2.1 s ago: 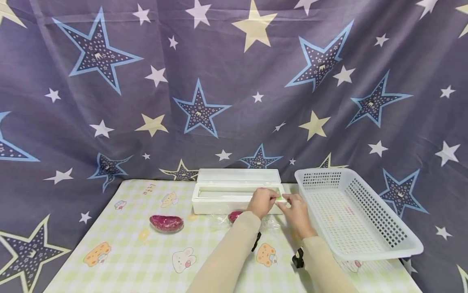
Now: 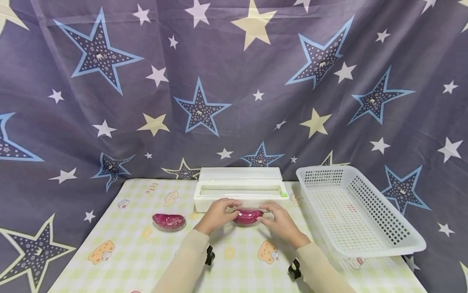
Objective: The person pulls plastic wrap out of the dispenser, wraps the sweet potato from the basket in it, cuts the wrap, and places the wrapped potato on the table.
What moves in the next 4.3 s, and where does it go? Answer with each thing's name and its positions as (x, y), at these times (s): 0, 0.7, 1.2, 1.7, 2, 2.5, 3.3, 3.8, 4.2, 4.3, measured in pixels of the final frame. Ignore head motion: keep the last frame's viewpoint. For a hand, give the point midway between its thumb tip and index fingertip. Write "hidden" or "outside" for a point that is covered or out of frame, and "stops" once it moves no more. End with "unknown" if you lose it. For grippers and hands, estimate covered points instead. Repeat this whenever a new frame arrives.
purple sweet potato: (248, 217) (247, 217) (246, 221) (247, 225) (246, 227) (248, 232) (245, 244) (246, 242) stops
clear plastic wrap sheet: (248, 214) (247, 213) (247, 217) (248, 219) (248, 221) (249, 226) (248, 239) stops
left hand: (235, 207) (233, 215) (234, 221) (235, 225) (235, 226) (236, 229) (233, 235) (237, 236) (239, 239) (239, 240)
right hand: (253, 210) (249, 215) (249, 219) (250, 220) (251, 222) (252, 229) (252, 241) (253, 238) (255, 235) (256, 235)

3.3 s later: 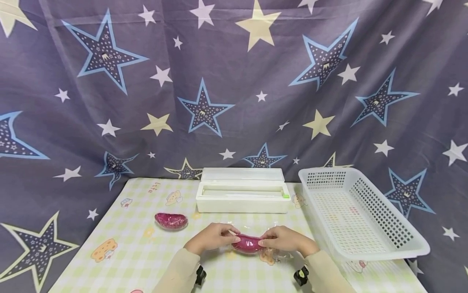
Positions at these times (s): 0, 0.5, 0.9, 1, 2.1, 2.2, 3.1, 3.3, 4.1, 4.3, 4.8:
purple sweet potato: (248, 243) (249, 241) (250, 240) (250, 240) (249, 234) (249, 234) (247, 229) (248, 228) (248, 238) (248, 239) (244, 240)
clear plastic wrap sheet: (249, 239) (250, 239) (251, 239) (251, 239) (249, 234) (249, 234) (247, 229) (248, 228) (250, 241) (250, 242) (246, 246)
left hand: (234, 235) (238, 237) (241, 240) (241, 240) (239, 231) (239, 231) (234, 226) (241, 225) (240, 229) (240, 230) (239, 233)
right hand: (254, 242) (255, 238) (257, 236) (258, 236) (247, 235) (247, 235) (246, 227) (246, 228) (248, 231) (249, 233) (248, 241)

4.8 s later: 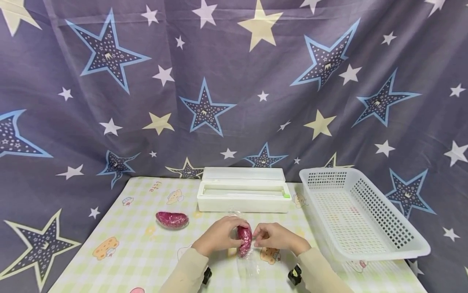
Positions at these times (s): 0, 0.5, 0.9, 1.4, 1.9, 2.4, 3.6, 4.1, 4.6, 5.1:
left hand: (240, 233) (237, 236) (234, 244) (236, 251) (236, 243) (237, 245) (234, 235) stops
right hand: (249, 241) (250, 252) (249, 254) (249, 250) (245, 249) (242, 240) (246, 240) (243, 233) (242, 229) (240, 228)

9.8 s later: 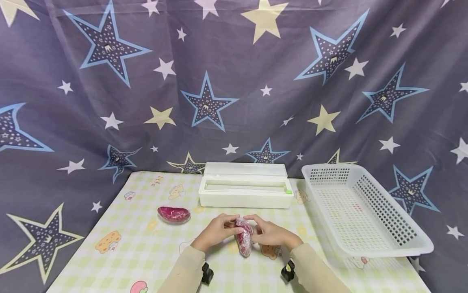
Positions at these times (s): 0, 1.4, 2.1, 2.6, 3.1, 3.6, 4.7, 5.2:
purple sweet potato: (244, 238) (243, 237) (244, 232) (244, 222) (243, 218) (242, 215) (202, 218) (176, 227)
clear plastic wrap sheet: (244, 238) (243, 237) (244, 232) (244, 222) (243, 218) (242, 215) (202, 218) (176, 227)
left hand: (235, 221) (235, 221) (235, 222) (230, 223) (226, 214) (223, 208) (188, 216) (160, 222)
right hand: (241, 226) (241, 221) (241, 229) (243, 221) (240, 218) (240, 215) (211, 218) (187, 226)

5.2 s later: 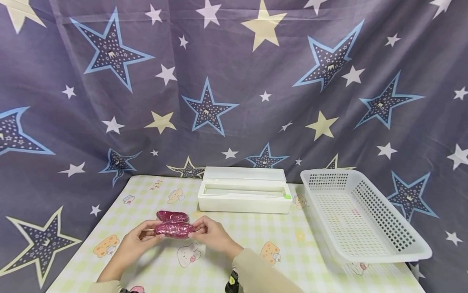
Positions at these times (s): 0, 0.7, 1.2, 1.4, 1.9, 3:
purple sweet potato: (175, 230) (162, 231) (163, 232) (163, 233) (161, 236) (167, 234)
clear plastic wrap sheet: (175, 230) (162, 231) (163, 232) (163, 233) (161, 236) (167, 234)
left hand: (159, 226) (146, 227) (146, 229) (145, 230) (146, 233) (150, 226)
right hand: (186, 230) (172, 233) (174, 233) (175, 232) (178, 233) (195, 227)

